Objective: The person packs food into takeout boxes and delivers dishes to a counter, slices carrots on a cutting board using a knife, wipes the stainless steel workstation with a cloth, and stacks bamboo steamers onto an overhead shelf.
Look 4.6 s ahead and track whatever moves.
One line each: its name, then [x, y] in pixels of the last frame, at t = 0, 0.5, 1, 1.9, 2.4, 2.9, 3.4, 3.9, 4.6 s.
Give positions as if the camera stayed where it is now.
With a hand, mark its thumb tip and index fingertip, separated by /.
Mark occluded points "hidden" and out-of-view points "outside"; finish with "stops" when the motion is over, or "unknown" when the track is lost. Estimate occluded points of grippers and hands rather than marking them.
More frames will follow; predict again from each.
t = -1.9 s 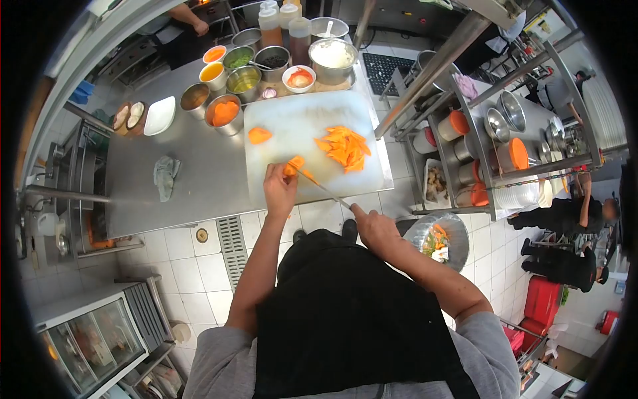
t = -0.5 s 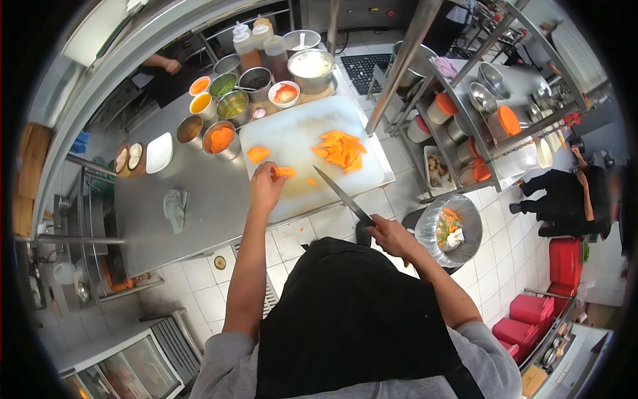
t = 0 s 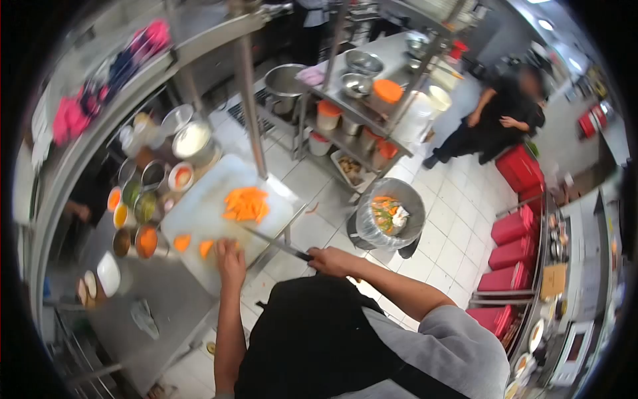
orange-handled chef's knife: [279, 244] [281, 248] [296, 235] [256, 237] [219, 222] [224, 229] stops
grey wiping cloth: [145, 317] [145, 317] [145, 317] [145, 317] [145, 317] [146, 328] [152, 354] stops
left hand: [239, 250]/[233, 240] [246, 269]/[244, 261] [257, 254]/[255, 252] [208, 278]/[188, 271] [153, 321]/[138, 318] [153, 340]/[147, 336] [86, 327]/[92, 326] [78, 305]/[83, 304] [83, 293]/[89, 292]
right hand: [310, 265]/[311, 259] [306, 262]/[307, 258] [322, 251]/[323, 249] [285, 255]/[277, 241] [232, 245]/[227, 226] [199, 296]/[188, 288] [171, 334]/[165, 327] [170, 327]/[170, 321] unknown

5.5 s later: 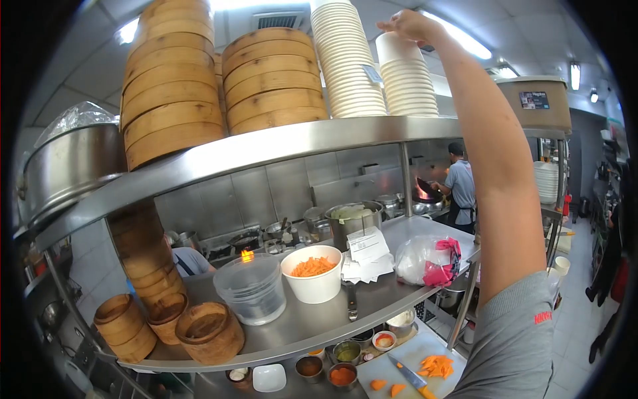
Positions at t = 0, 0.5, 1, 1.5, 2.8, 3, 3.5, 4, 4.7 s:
white paper takeout cup: [398, 46] [385, 15] [349, 310] outside outside stops
left hand: [247, 398]/outside outside outside outside outside outside outside outside outside
right hand: [384, 31]/[387, 29] [385, 22]/[387, 18] [452, 184]/[446, 158] outside outside outside outside outside [222, 396]/[222, 393]

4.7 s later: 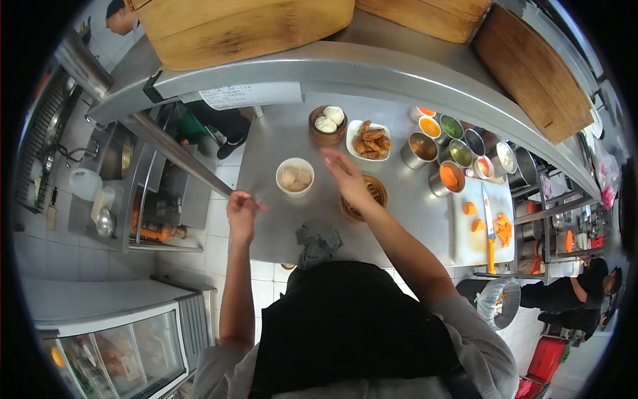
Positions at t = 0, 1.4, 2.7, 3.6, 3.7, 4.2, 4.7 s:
grey wiping cloth: [318, 242] [324, 231] [302, 232] stops
dark bamboo steamer with two buns: [328, 125] [328, 125] [331, 125] [400, 308] [398, 314] [406, 322] [408, 341]
round white plate: hidden hidden hidden [388, 310] [388, 314] [400, 317] [406, 333]
left hand: [250, 199]/[252, 193] [332, 249]/[334, 226] [316, 115]/[311, 121] [396, 296]/[391, 289] [397, 305]/[391, 296] [351, 142]/[348, 152] [348, 135]/[351, 137]
right hand: [328, 161]/[322, 155] [365, 295]/[366, 296] [305, 241]/[309, 238] [417, 323]/[412, 314] [415, 323]/[409, 315] [425, 334]/[421, 324] [419, 352]/[422, 343]

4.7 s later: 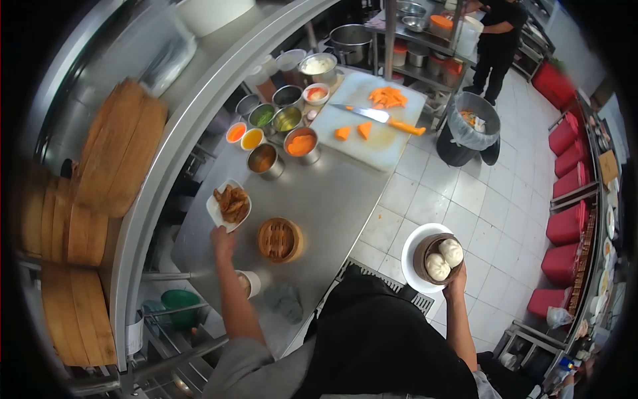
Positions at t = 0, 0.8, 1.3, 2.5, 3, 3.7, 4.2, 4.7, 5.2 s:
dark bamboo steamer with two buns: [440, 258] [530, 290] [560, 312] [587, 302] [588, 312] [593, 310] stops
round white plate: [430, 258] [523, 286] [553, 309] [583, 299] [584, 311] [590, 309] stops
square white chicken-wing dish: [229, 205] [496, 213] [577, 240] [601, 268] [601, 268] stops
left hand: [224, 225]/[228, 222] [485, 213]/[487, 213] [574, 227]/[573, 232] [600, 258]/[599, 259] [600, 257]/[599, 257] [604, 251]/[602, 251] [589, 240]/[587, 241] [517, 232]/[514, 229] [416, 249]/[413, 248]
right hand: [456, 255]/[450, 245] [536, 303]/[534, 296] [558, 327]/[557, 322] [583, 311]/[581, 311] [584, 313]/[583, 315] [590, 307]/[587, 309] [577, 286]/[573, 284] [549, 294]/[548, 292] [529, 227]/[526, 226]

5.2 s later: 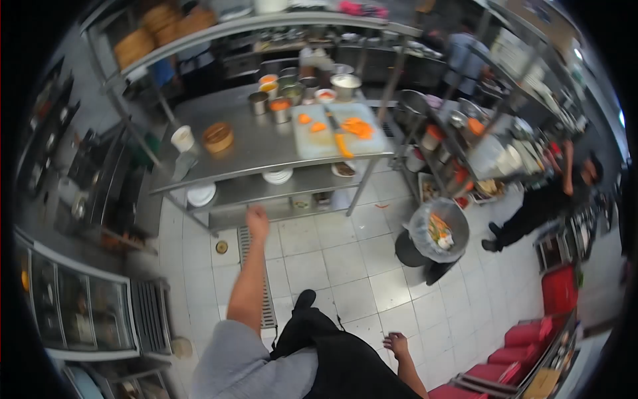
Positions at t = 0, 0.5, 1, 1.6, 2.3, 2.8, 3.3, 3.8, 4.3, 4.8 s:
cluster of four dumplings: hidden [181, 132] [182, 141] [334, 171] [424, 339] outside [475, 344] [513, 386] outside outside
white paper takeout cup: [182, 139] [182, 139] [183, 140] [333, 170] [420, 337] outside [473, 343] [511, 386] outside outside
left hand: [264, 210]/[264, 210] [170, 156]/[175, 159] [176, 143]/[175, 151] [322, 159]/[320, 163] [428, 301]/[419, 303] [420, 298]/[414, 293] [426, 292]/[418, 286] [480, 288]/[468, 287] [461, 317]/[454, 310] [478, 318]/[468, 310]
right hand: [388, 336]/[387, 334] [370, 311]/[368, 313] [345, 265]/[347, 268] [358, 205]/[365, 200] [413, 347]/[413, 344] outside [460, 348]/[457, 347] [496, 391]/[492, 392] outside [454, 338]/[453, 333]

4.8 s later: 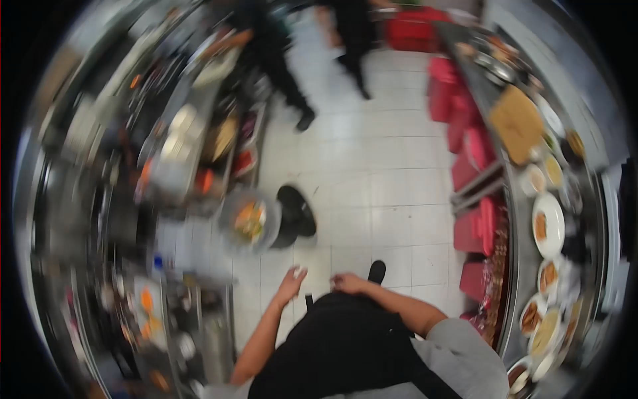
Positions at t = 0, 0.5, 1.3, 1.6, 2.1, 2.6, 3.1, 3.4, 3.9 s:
grey wiping cloth: outside outside outside outside [166, 391] [152, 369] [141, 357] [140, 373] [147, 375]
light bamboo steamer basket: [159, 380] [159, 380] [159, 380] [159, 380] [159, 380] [157, 371] stops
left hand: [303, 270]/[298, 268] [224, 334]/[235, 323] [238, 377]/[242, 379] outside [164, 388]/[161, 390] [153, 375]/[150, 371] [140, 362]/[137, 359] [139, 369]/[139, 368] [148, 377]/[147, 376]
right hand: [331, 290]/[331, 279] [241, 341]/[240, 337] [213, 228]/[217, 221] [159, 226]/[160, 216] [162, 383]/[155, 382] [164, 374]/[160, 371] stops

